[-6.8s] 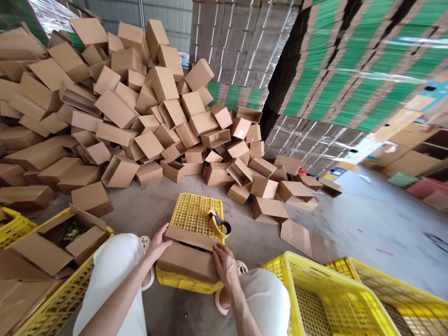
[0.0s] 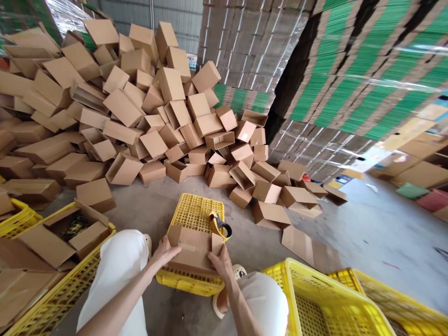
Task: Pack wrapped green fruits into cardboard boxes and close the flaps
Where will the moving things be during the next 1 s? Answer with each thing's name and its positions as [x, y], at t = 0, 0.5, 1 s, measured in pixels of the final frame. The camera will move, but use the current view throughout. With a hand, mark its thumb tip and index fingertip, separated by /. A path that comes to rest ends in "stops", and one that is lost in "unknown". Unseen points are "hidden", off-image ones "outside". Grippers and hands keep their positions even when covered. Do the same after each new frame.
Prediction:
right hand: [212, 251]/[217, 242] [230, 259]/[225, 245] [213, 283]/[216, 254]

